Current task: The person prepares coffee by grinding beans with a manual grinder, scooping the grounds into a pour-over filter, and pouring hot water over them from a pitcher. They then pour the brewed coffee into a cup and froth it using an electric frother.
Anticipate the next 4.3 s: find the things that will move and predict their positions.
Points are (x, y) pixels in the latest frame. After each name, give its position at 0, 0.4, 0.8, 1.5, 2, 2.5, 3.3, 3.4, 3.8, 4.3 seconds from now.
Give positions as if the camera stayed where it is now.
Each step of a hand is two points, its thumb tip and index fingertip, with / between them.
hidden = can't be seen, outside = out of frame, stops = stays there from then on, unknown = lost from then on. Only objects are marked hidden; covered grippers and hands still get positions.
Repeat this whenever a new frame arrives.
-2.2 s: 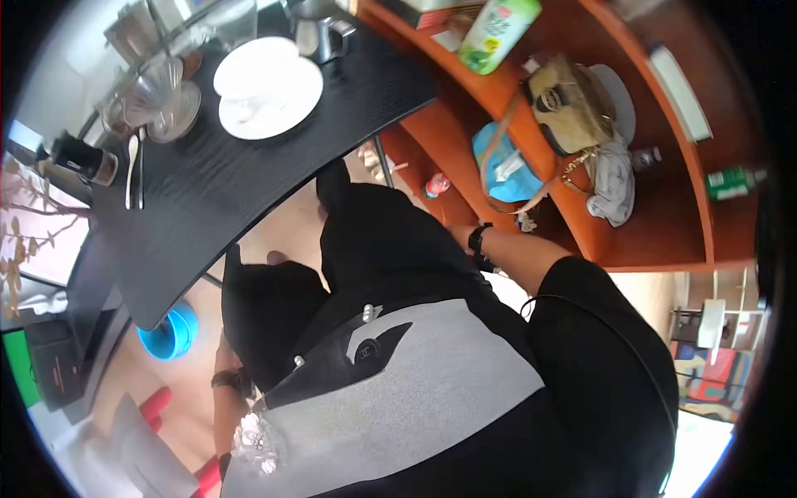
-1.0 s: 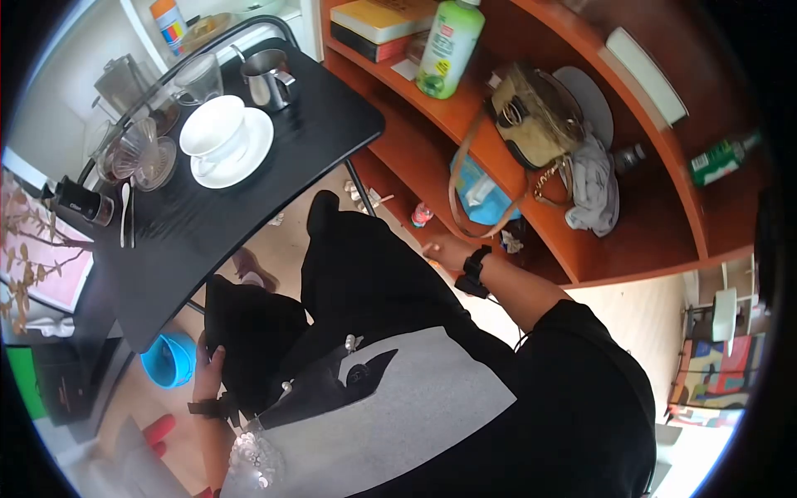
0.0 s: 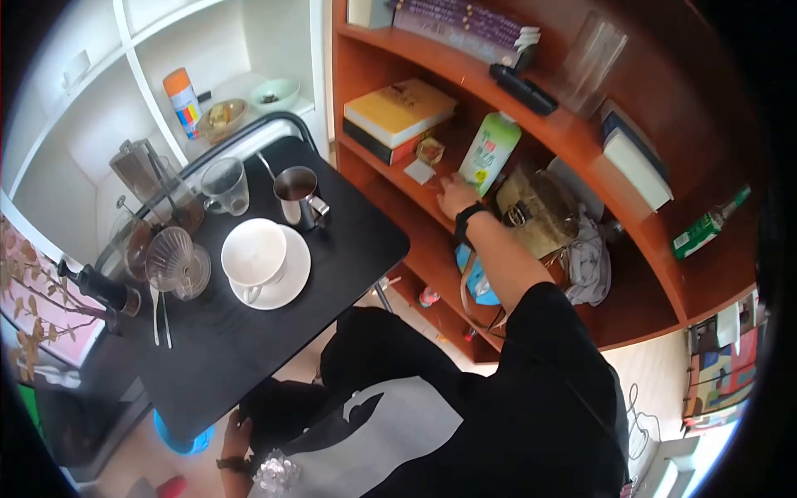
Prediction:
white paper coffee filter: (420, 171) (417, 171) (412, 174) (283, 306) (260, 338) (272, 367) (259, 364) (255, 363) (252, 364) (218, 353)
left hand: (249, 421)/(239, 410) (250, 429)/(242, 417) (249, 436)/(246, 426) (291, 348)/(280, 336) (258, 351)/(259, 351) (251, 356)/(255, 357) (257, 369)/(256, 371) (247, 368)/(247, 370) (246, 369)/(247, 369) (207, 348)/(208, 353)
right hand: (440, 196)/(444, 179) (428, 179)/(428, 173) (418, 179)/(420, 180) (306, 287)/(302, 299) (270, 330)/(269, 340) (268, 357)/(265, 354) (261, 355)/(262, 357) (262, 353)/(263, 355) (257, 361)/(256, 346) (225, 338)/(217, 337)

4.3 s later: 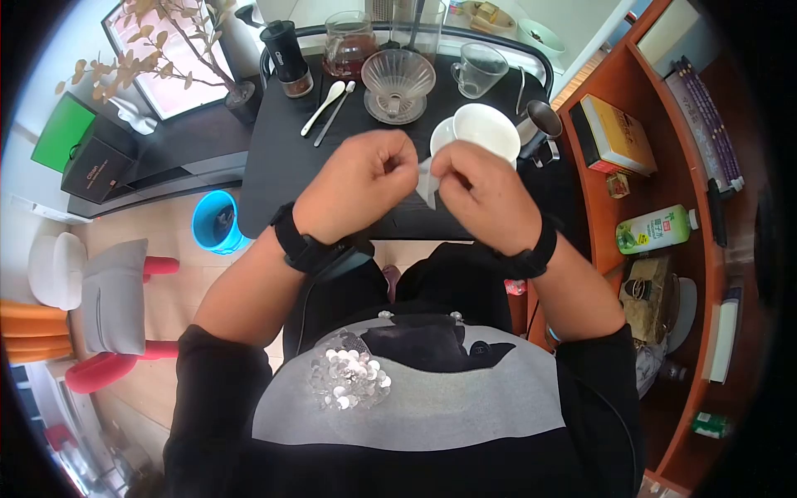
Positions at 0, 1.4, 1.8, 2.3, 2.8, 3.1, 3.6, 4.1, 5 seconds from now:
white paper coffee filter: (427, 182) (390, 83) stops
black manual coffee grinder body with crank: (285, 52) (285, 52) (285, 52) (283, 51) (255, 53) (299, 91) (328, 170) (316, 173) (325, 184)
small clear grinder jar with coffee grounds: (296, 83) (296, 83) (296, 83) (301, 85) (287, 93) (353, 176) (381, 248) (369, 242) (371, 231)
left hand: (410, 170)/(407, 174) (311, 110)/(315, 113) (297, 127)/(299, 142) (303, 69)/(266, 59) (278, 66)/(272, 58) (318, 130)/(344, 91) (333, 224)/(367, 148) (344, 218)/(354, 144) (340, 224)/(357, 127)
right hand: (449, 176)/(444, 169) (424, 71)/(426, 66) (556, 149)/(553, 158) (559, 216)/(557, 233) (487, 237)/(482, 234) (376, 206)/(361, 145) (381, 273)/(334, 215) (357, 277)/(324, 211) (358, 264)/(330, 199)

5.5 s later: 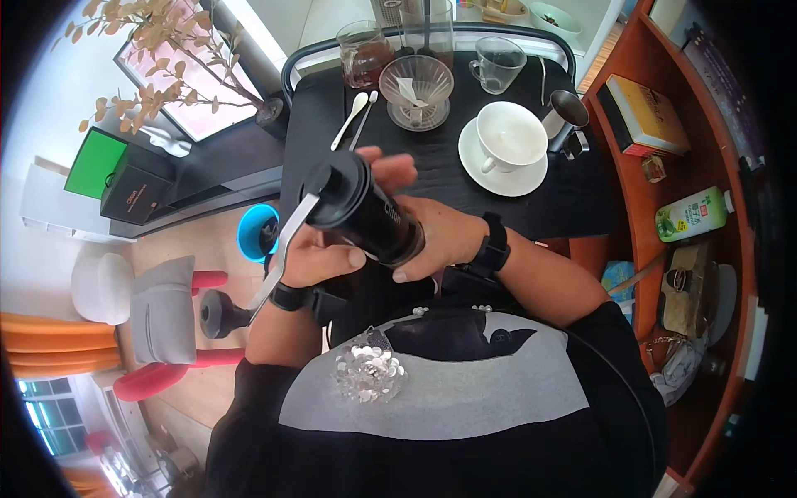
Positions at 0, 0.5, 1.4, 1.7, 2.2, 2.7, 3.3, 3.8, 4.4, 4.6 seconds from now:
black manual coffee grinder body with crank: (357, 208) (352, 198) (320, 172) (270, 114) (302, 86) (310, 90) (311, 97) stops
small clear grinder jar with coffee grounds: (410, 245) (406, 232) (392, 219) (391, 192) (395, 180) stops
long thin metal spoon: (364, 120) (364, 120) (364, 120) (364, 120) (364, 120) (364, 120) (364, 120) (369, 126) (408, 213) (421, 206)
left hand: (370, 252)/(366, 144) (375, 241)/(362, 147) (360, 198)/(343, 156) (297, 114)/(270, 97) (329, 88)/(300, 78) (334, 97)/(305, 86) (323, 146)/(319, 139) (346, 155)/(340, 158) (365, 261)/(370, 264) (399, 263)/(401, 258)
right hand: (400, 279)/(370, 223) (396, 265)/(374, 206) (383, 252)/(376, 197) (385, 223)/(389, 173) (386, 212)/(397, 162) (389, 211)/(395, 156) (402, 221)/(409, 155) (447, 240)/(448, 189) (430, 246)/(400, 228) (432, 237)/(418, 219)

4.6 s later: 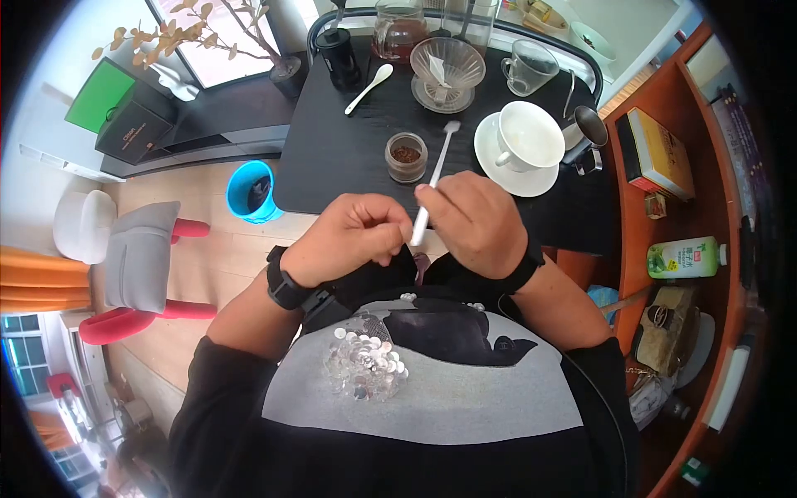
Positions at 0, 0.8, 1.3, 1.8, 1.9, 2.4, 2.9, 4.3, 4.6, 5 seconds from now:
small clear grinder jar with coffee grounds: (406, 157) (404, 171) (405, 169) (411, 175) (413, 174) (413, 171) (411, 168) (416, 173) stops
long thin metal spoon: (435, 182) (431, 184) (441, 193) (450, 188) (449, 189) (464, 173) (464, 173) (470, 169) (477, 164) (499, 101)
left hand: (401, 235)/(404, 231) (411, 195)/(394, 145) (406, 191)/(395, 139) (411, 195)/(405, 142) (413, 196)/(407, 142) (412, 194)/(406, 140) (411, 193)/(404, 138) (414, 195)/(409, 149) (414, 197)/(411, 141) (395, 175)/(382, 129)
right hand: (439, 216)/(430, 194) (446, 214)/(446, 196) (455, 231)/(454, 213) (466, 212)/(463, 195) (463, 208)/(460, 190) (480, 176)/(471, 165) (480, 173)/(473, 165) (488, 161)/(483, 158) (500, 158)/(492, 155) (522, 105)/(515, 100)

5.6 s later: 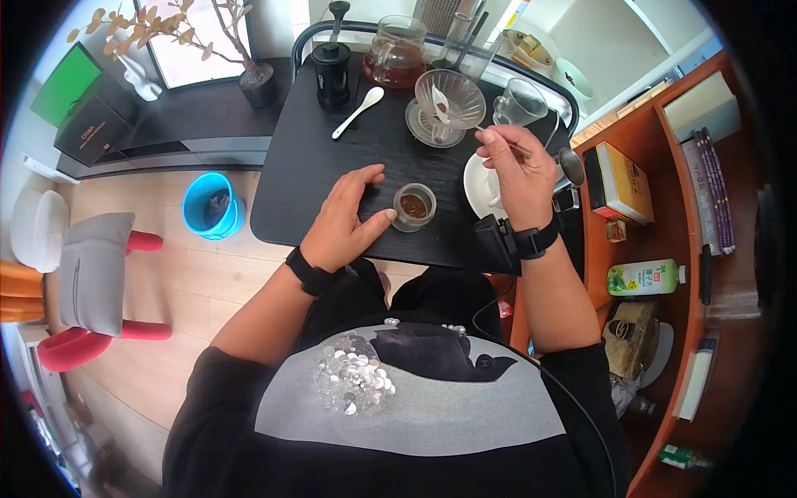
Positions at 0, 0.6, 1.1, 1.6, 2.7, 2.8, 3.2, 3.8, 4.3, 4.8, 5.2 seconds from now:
black manual coffee grinder body with crank: (331, 72) (331, 72) (331, 72) (331, 72) (331, 72) (331, 72) (331, 72) (331, 72) (331, 72) (316, 70) (364, 142)
small clear grinder jar with coffee grounds: (413, 207) (413, 207) (413, 207) (413, 207) (413, 207) (413, 207) (413, 207) (413, 207) (417, 204) (424, 207) (431, 213)
long thin metal spoon: (486, 132) (471, 118) (469, 121) (479, 119) (449, 184) (438, 183) (420, 165) (381, 130) (416, 129) stops
right hand: (487, 136)/(486, 132) (473, 125)/(476, 121) (477, 129)/(478, 122) (491, 134)/(490, 123) (463, 224)/(457, 200) (437, 227)/(438, 197) (407, 217)/(409, 183) (425, 242)/(451, 186) (413, 231)/(438, 177) (417, 234)/(435, 188) (426, 247)/(451, 181)

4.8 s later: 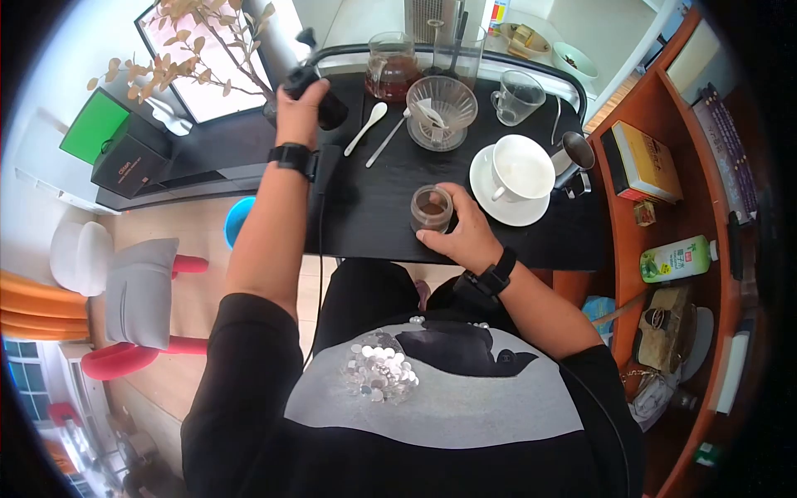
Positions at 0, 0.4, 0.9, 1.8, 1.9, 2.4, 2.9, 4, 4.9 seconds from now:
black manual coffee grinder body with crank: (316, 97) (341, 156) (385, 186) (385, 204) (384, 203) (362, 177) (309, 93) (341, 89) (341, 89)
small clear grinder jar with coffee grounds: (431, 209) (424, 212) (460, 226) (457, 241) (455, 241) (417, 221) (333, 124) hidden (363, 125)
left hand: (324, 82)/(310, 77) (306, 136)/(332, 115) (352, 171)/(376, 138) (364, 212)/(374, 148) (370, 215)/(380, 152) (380, 189)/(376, 144) (321, 89)/(308, 72) (385, 125)/(383, 121) (443, 140)/(435, 146)
right hand: (425, 235)/(438, 190) (422, 244)/(433, 179) (452, 247)/(472, 196) (476, 221)/(421, 215) (472, 213)/(417, 214) (443, 220)/(428, 189) (578, 236)/(566, 226) (592, 211)/(593, 203) (596, 219)/(592, 211)

